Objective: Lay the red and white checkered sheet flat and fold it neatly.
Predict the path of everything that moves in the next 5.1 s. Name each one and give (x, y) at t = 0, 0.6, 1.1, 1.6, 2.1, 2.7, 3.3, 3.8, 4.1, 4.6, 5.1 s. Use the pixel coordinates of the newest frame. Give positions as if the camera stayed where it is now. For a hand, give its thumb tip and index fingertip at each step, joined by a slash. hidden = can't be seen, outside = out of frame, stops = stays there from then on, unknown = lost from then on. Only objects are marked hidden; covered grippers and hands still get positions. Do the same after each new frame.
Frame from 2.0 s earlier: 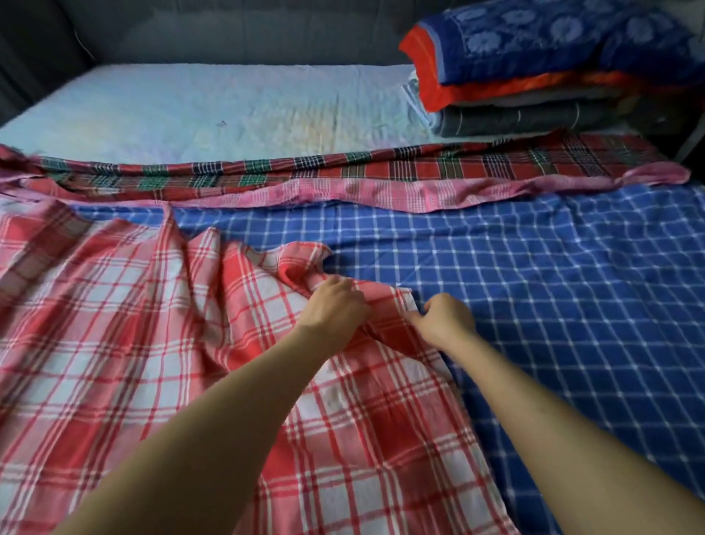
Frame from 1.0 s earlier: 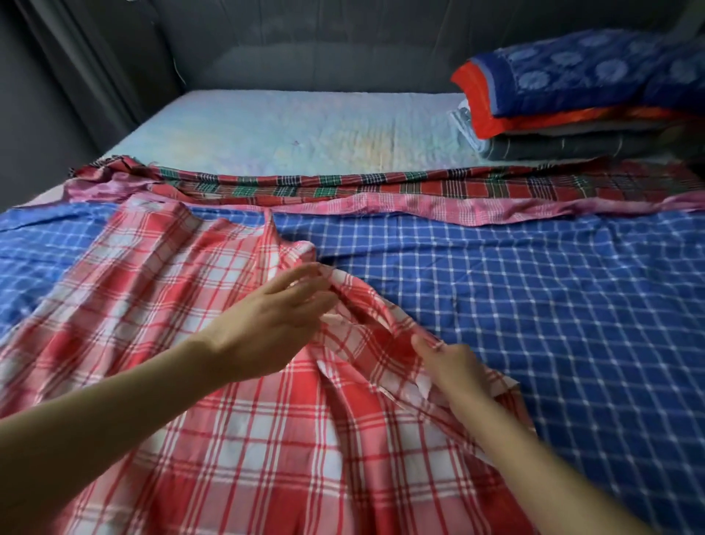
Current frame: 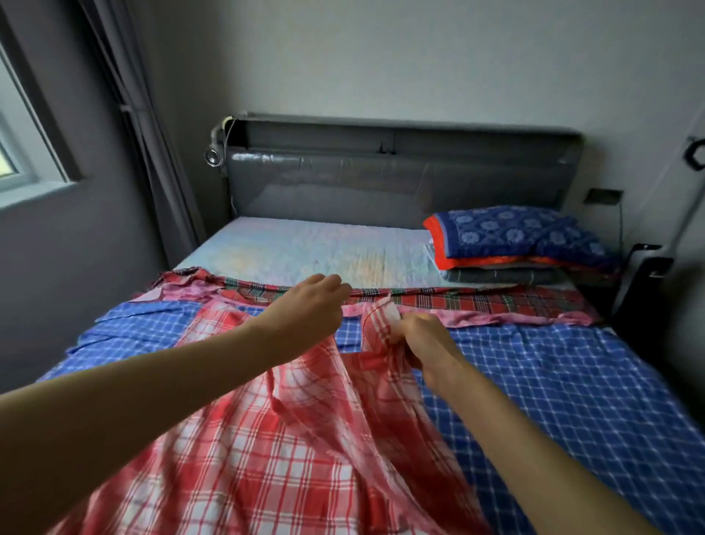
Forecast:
red and white checkered sheet: (292, 441) (199, 502) outside outside outside outside outside hidden hidden hidden hidden
left hand: (313, 343)/(319, 340) (332, 199)/(332, 200) (337, 219)/(346, 207) (383, 325)/(367, 288) outside outside outside unknown
right hand: (391, 341)/(388, 332) (357, 209)/(340, 209) (322, 262)/(291, 225) (391, 346)/(356, 319) outside outside outside unknown

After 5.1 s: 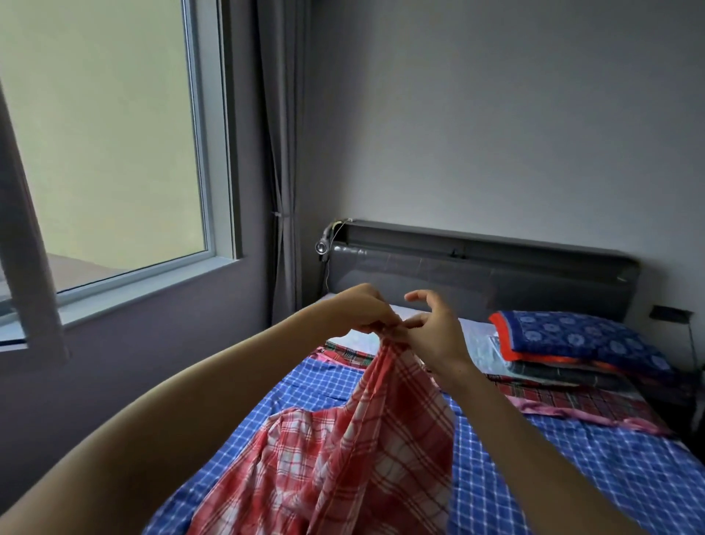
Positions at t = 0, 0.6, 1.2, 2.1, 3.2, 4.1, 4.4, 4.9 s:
red and white checkered sheet: (347, 463) (360, 448) (361, 439) (348, 414) (310, 464) (377, 375) (429, 264) (446, 212)
left hand: (396, 320)/(387, 327) (409, 311)/(410, 320) (401, 329)/(400, 329) (371, 235)/(374, 230) (327, 262)/(326, 260) (277, 246)/(272, 245) (279, 128)/(275, 134) (285, 93)/(287, 95)
right hand: (382, 332)/(402, 301) (420, 331)/(419, 326) (414, 318)/(414, 325) (396, 453)/(395, 426) outside (595, 292)/(594, 290) (651, 132)/(650, 124) (699, 81)/(685, 76)

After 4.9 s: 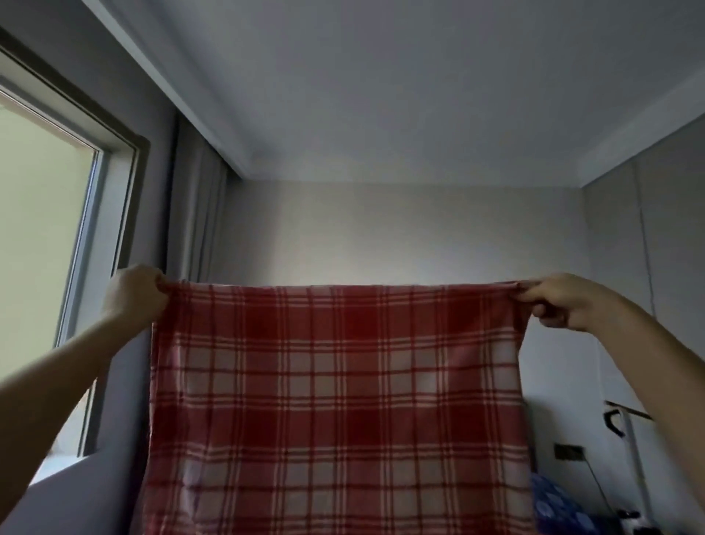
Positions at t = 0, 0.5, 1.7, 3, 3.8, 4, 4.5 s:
red and white checkered sheet: (342, 419) (332, 435) outside outside outside outside outside
left hand: (164, 291)/(166, 292) (219, 353)/(214, 357) outside outside outside outside outside
right hand: (515, 300)/(506, 297) (461, 365)/(457, 368) outside outside outside outside outside

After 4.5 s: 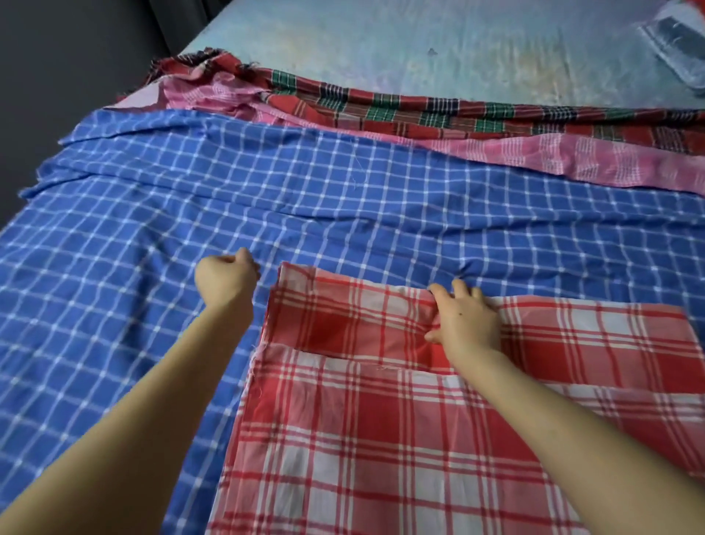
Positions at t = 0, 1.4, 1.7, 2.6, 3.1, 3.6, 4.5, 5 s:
red and white checkered sheet: (430, 425) (476, 473) (461, 471) outside outside (472, 387) (461, 394) (401, 382)
left hand: (244, 257)/(258, 272) (261, 282)/(256, 277) (272, 337)/(250, 300) outside (199, 390)/(196, 408) (265, 268)/(272, 286) (536, 505)/(523, 460) (373, 395)/(372, 405)
right hand: (423, 330)/(433, 283) outside (665, 378)/(698, 339) outside outside outside/(696, 298) outside (442, 526)/(439, 481)

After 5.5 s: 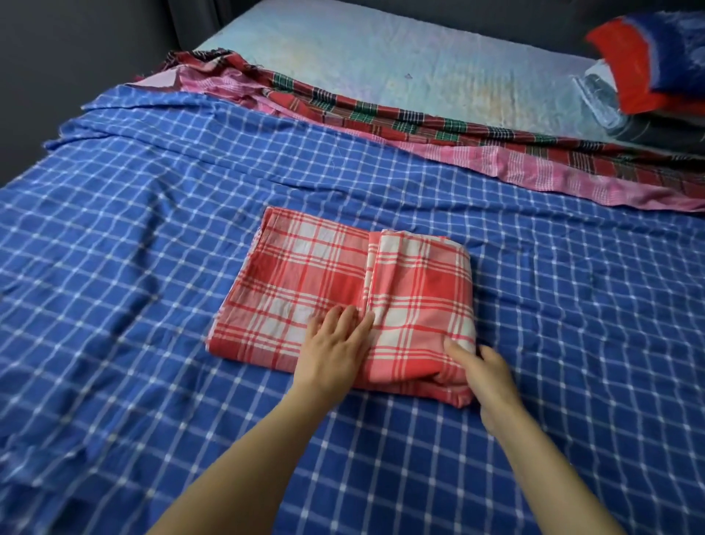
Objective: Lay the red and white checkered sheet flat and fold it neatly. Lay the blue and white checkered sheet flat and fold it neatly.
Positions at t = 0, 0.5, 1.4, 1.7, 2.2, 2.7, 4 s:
red and white checkered sheet: (352, 303) (271, 282) (168, 396) outside hidden hidden hidden
blue and white checkered sheet: (496, 320) (496, 320) (496, 320) (496, 320) (496, 320) (218, 282) (371, 319)
left hand: (364, 338)/(363, 318) (202, 289)/(223, 310) (152, 380)/(141, 386) outside unknown
right hand: (442, 340)/(447, 349) (209, 329)/(224, 303) (197, 429)/(189, 436) (78, 455)/(76, 454) outside outside outside

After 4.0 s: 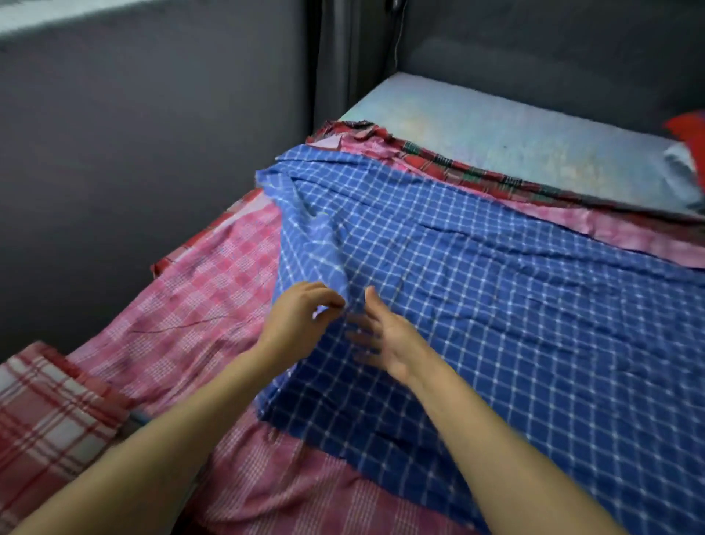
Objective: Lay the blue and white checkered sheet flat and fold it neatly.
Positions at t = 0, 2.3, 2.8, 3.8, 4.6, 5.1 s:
blue and white checkered sheet: (496, 331) outside outside outside outside outside
left hand: (335, 308)/(338, 308) outside outside outside unknown

